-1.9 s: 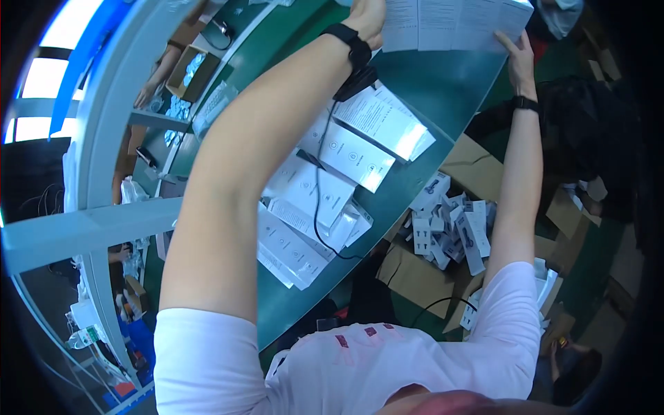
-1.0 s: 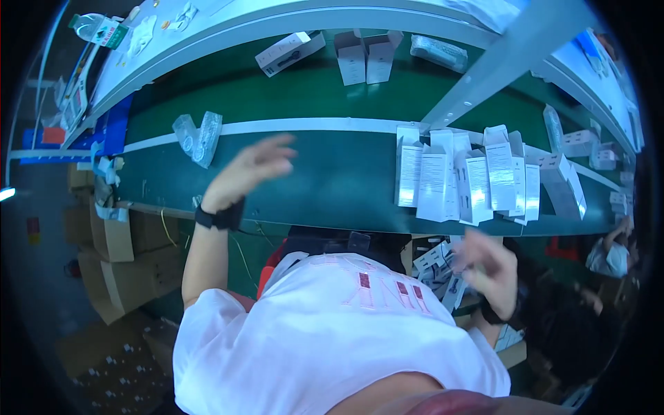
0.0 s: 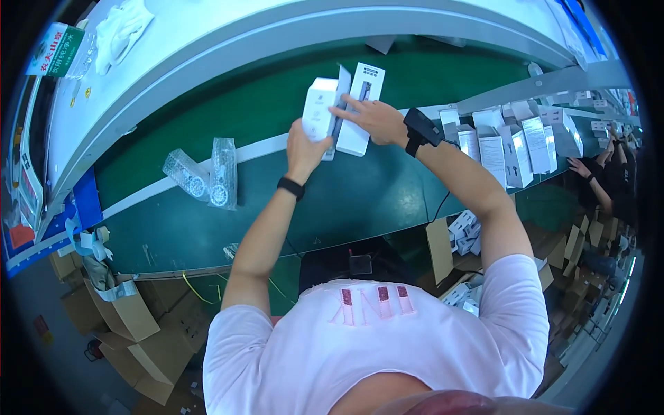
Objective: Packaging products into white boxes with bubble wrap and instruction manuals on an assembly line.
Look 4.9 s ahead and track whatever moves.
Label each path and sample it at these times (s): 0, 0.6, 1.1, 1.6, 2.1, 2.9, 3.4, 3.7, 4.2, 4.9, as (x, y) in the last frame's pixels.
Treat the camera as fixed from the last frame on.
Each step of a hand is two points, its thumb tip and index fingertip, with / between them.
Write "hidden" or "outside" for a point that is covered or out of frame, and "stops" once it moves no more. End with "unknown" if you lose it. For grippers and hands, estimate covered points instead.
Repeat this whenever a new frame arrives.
white product box: (320, 110) (359, 189) (343, 187) (357, 180) (357, 180) (357, 180) (357, 180) (353, 179) (324, 203) (314, 260)
white product box: (360, 110) (447, 161) stops
white product box: (381, 44) (381, 44) (403, 144) (429, 197) stops
bubble-wrapped handheld fan: hidden hidden hidden hidden (378, 158) (310, 222) (414, 231) (423, 231) (404, 216) (386, 226)
left hand: (328, 138)/(305, 120) (365, 209)/(325, 177) (351, 199)/(334, 183) (353, 206)/(314, 179) (388, 212)/(368, 154) (278, 301)/(286, 246) (358, 209)/(342, 181) (357, 172)/(325, 161) (311, 185)/(329, 185) (316, 247)/(299, 216)
right hand: (368, 129)/(335, 106) (396, 101)/(433, 67) (384, 123)/(402, 76) (406, 47)/(412, 31) (432, 174)/(435, 110) (304, 278)/(251, 277) (420, 193)/(409, 174) (413, 194)/(405, 187) (374, 182)/(366, 178) (338, 228)/(342, 218)

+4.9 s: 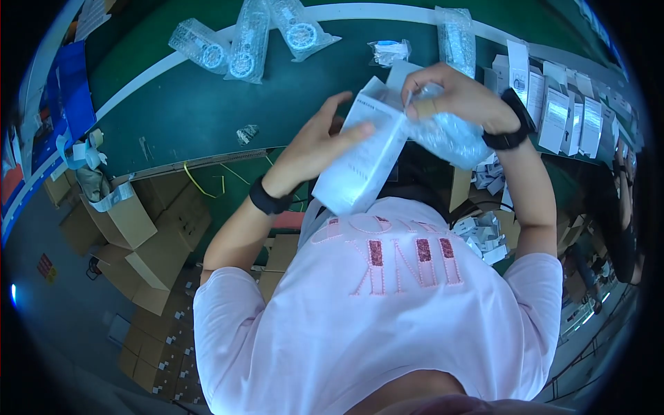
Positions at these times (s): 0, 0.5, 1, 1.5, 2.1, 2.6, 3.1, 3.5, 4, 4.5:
white product box: (361, 154) (386, 118) (401, 134) (394, 137) (405, 153) (390, 143) (335, 148) (363, 167) (378, 170) (363, 164)
bubble-wrapped handheld fan: (448, 133) (558, 153) (466, 80) (416, 55) (410, 131) (391, 122) (320, 103) hidden hidden hidden
small zip bag with cable: (390, 52) (390, 52) (390, 52) (390, 52) (390, 52) (390, 52) (410, 33) (396, 138) hidden hidden
left hand: (376, 136)/(347, 97) (376, 74)/(367, 40) (369, 65)/(396, 50) (404, 142)/(391, 63) (406, 183)/(415, 92) (382, 140)/(389, 99) (301, 105)/(321, 90) (340, 110)/(376, 90) (381, 180)/(377, 79) (351, 163)/(366, 117)

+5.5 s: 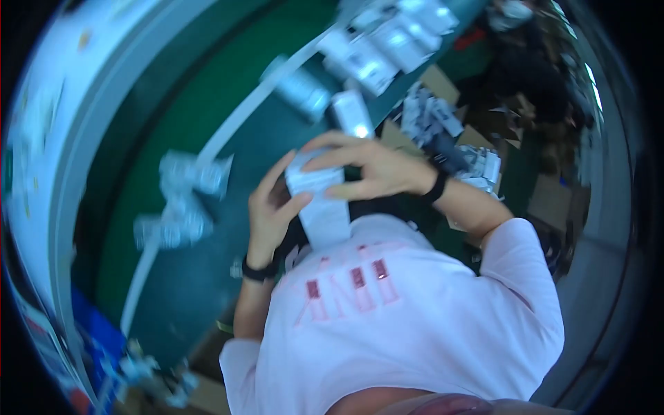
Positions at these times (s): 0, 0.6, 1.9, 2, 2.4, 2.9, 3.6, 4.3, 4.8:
white product box: (320, 197) (447, 75) hidden hidden hidden hidden hidden hidden hidden
white product box: hidden outside outside outside (318, 118) (281, 184) (292, 207) stops
bubble-wrapped handheld fan: hidden outside outside outside outside (437, 95) (314, 190) (332, 235) (370, 141)
left hand: (310, 195)/(291, 153) (423, 104)/(377, 69) outside outside (287, 125)/(263, 117) (270, 175)/(294, 163) (363, 212)/(328, 182) (345, 270)/(330, 213) (299, 197)/(279, 203)
right hand: (333, 196)/(308, 172) (460, 87)/(444, 47) outside outside outside (461, 122)/(449, 97) (370, 232)/(336, 169) (361, 248)/(344, 262) (346, 105)/(334, 97)

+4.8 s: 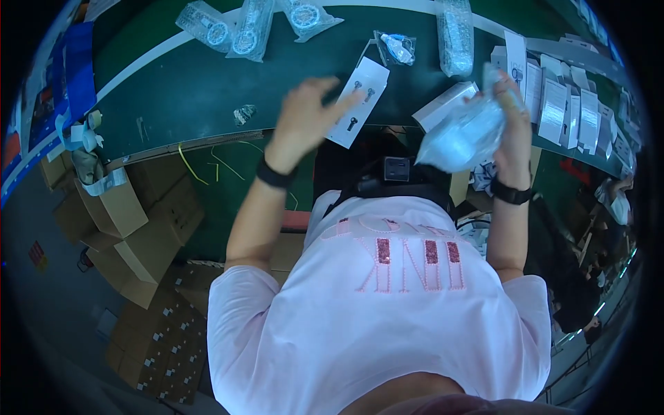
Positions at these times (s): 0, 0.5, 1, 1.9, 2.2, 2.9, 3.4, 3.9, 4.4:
white product box: (358, 102) (345, 113) (396, 173) (404, 175) (404, 174) (319, 148) (362, 165) (386, 173) (397, 165)
bubble-wrapped handheld fan: (465, 133) (436, 36) (471, 111) hidden hidden (311, 123) hidden hidden hidden
small zip bag with cable: (396, 48) (396, 48) (396, 48) (396, 48) (396, 48) (386, 45) (350, 107) (417, 137) (425, 155)
left hand: (370, 106)/(341, 94) (356, 77)/(316, 38) (360, 104)/(394, 85) (398, 167)/(408, 124) (398, 164)/(408, 112) (290, 119)/(289, 85) (334, 99)/(330, 62) (378, 124)/(366, 72) (380, 174)/(394, 118)
right hand: (491, 87)/(484, 70) outside unknown

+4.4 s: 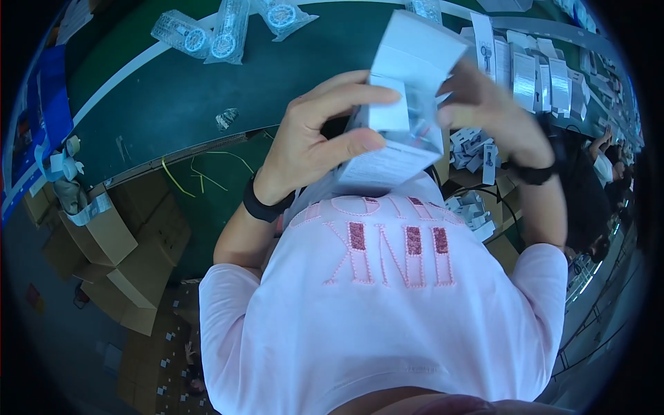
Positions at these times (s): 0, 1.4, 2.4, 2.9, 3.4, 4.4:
white product box: hidden (424, 95) (410, 100) (452, 111) (482, 54) hidden
white product box: (392, 140) (349, 38) stops
bubble-wrapped handheld fan: (425, 10) (425, 10) (482, 40) (522, 59) (514, 69) (466, 95)
left hand: (382, 145)/(389, 93) (388, 44)/(356, 3) (403, 63)/(403, 69) (448, 97)/(432, 93) (487, 115)/(465, 45) (454, 165)/(453, 105)
right hand: (443, 100)/(426, 50) (453, 70)/(459, 59) (477, 32)/(499, 7) (536, 50)/(562, 60) (526, 64)/(556, 50) (534, 152)/(572, 72)

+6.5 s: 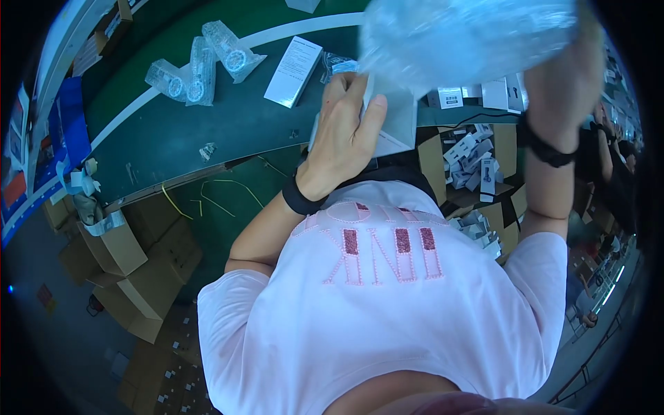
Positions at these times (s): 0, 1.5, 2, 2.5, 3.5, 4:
white product box: (382, 122) (316, 136) (226, 172) (221, 131) (328, 138) (323, 161)
bubble-wrapped handheld fan: (462, 41) (310, 135) (219, 167) (194, 128) (326, 95) hidden
small zip bag with cable: (338, 66) (338, 66) (338, 66) (338, 66) (335, 16) (315, 111)
pair of open white boxes: outside outside outside (453, 32) (394, 66) hidden
left hand: (379, 106)/(369, 79) (281, 129)/(293, 111) (195, 174)/(204, 153) (173, 131)/(188, 114) (279, 91)/(314, 86) (296, 95)/(327, 122)

